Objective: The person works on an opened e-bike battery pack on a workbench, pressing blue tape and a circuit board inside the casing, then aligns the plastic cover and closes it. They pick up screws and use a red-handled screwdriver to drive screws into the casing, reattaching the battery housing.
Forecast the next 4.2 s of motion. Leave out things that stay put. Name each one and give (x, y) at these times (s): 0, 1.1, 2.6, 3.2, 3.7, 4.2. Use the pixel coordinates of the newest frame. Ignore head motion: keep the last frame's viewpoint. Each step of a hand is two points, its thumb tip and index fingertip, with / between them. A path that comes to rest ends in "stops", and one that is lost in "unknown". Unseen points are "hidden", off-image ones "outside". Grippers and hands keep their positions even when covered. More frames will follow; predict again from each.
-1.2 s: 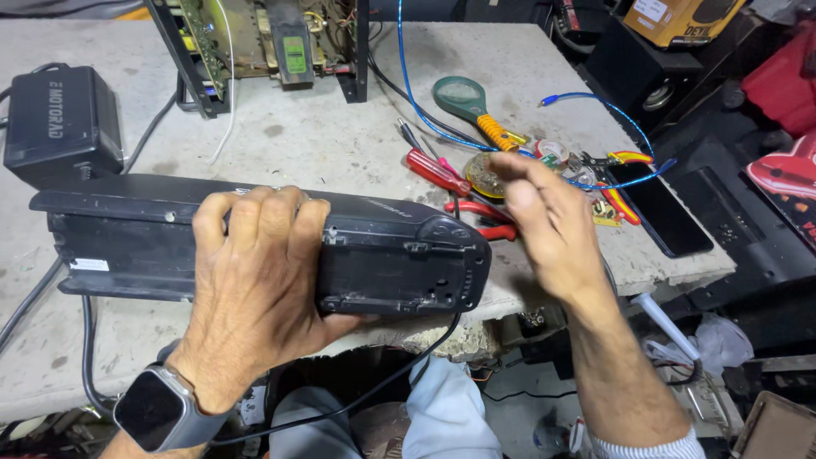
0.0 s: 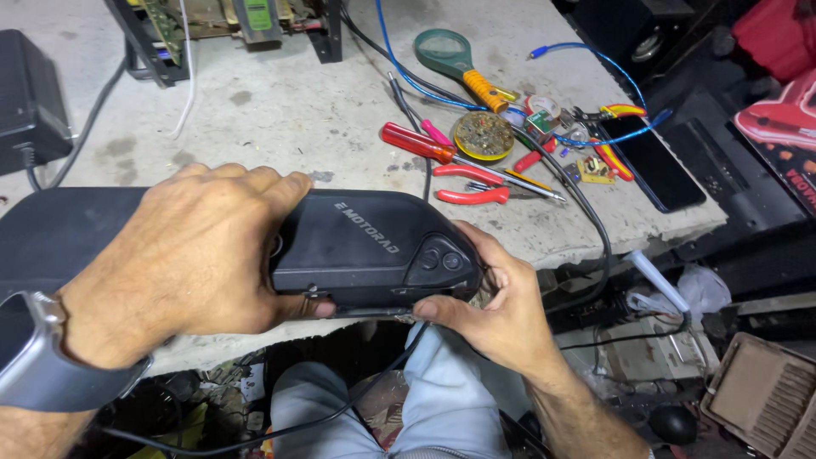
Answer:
black e-bike battery pack: (229, 255) (229, 195) (215, 229) (220, 226) (221, 209) (224, 169)
left hand: (318, 313)/(286, 200) (319, 193)/(296, 132) (367, 230)/(276, 180) (386, 252)/(358, 143) (380, 223)/(364, 153) (393, 223)/(362, 129)
right hand: (424, 310)/(444, 227) (438, 158)/(460, 178) (449, 198)/(446, 202) (454, 193)/(448, 203) (454, 175)/(453, 196) (444, 130)/(452, 169)

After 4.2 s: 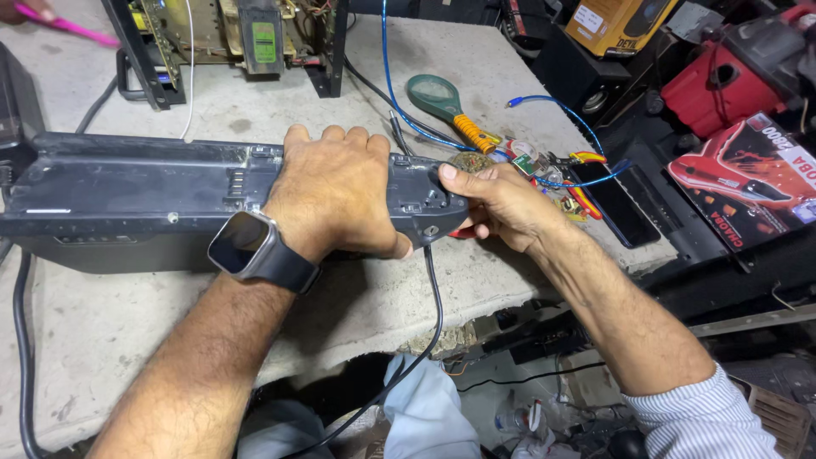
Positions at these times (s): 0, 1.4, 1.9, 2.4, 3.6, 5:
black e-bike battery pack: (232, 198) (281, 193) (269, 184) (256, 174) (256, 234) (288, 213)
small silver screw: hidden hidden outside hidden (479, 215) (460, 196)
left hand: (402, 256)/(372, 166) (407, 215)/(408, 160) unknown
right hand: (448, 170)/(451, 206) outside outside outside (496, 220)/(487, 206) (469, 203)/(471, 196)

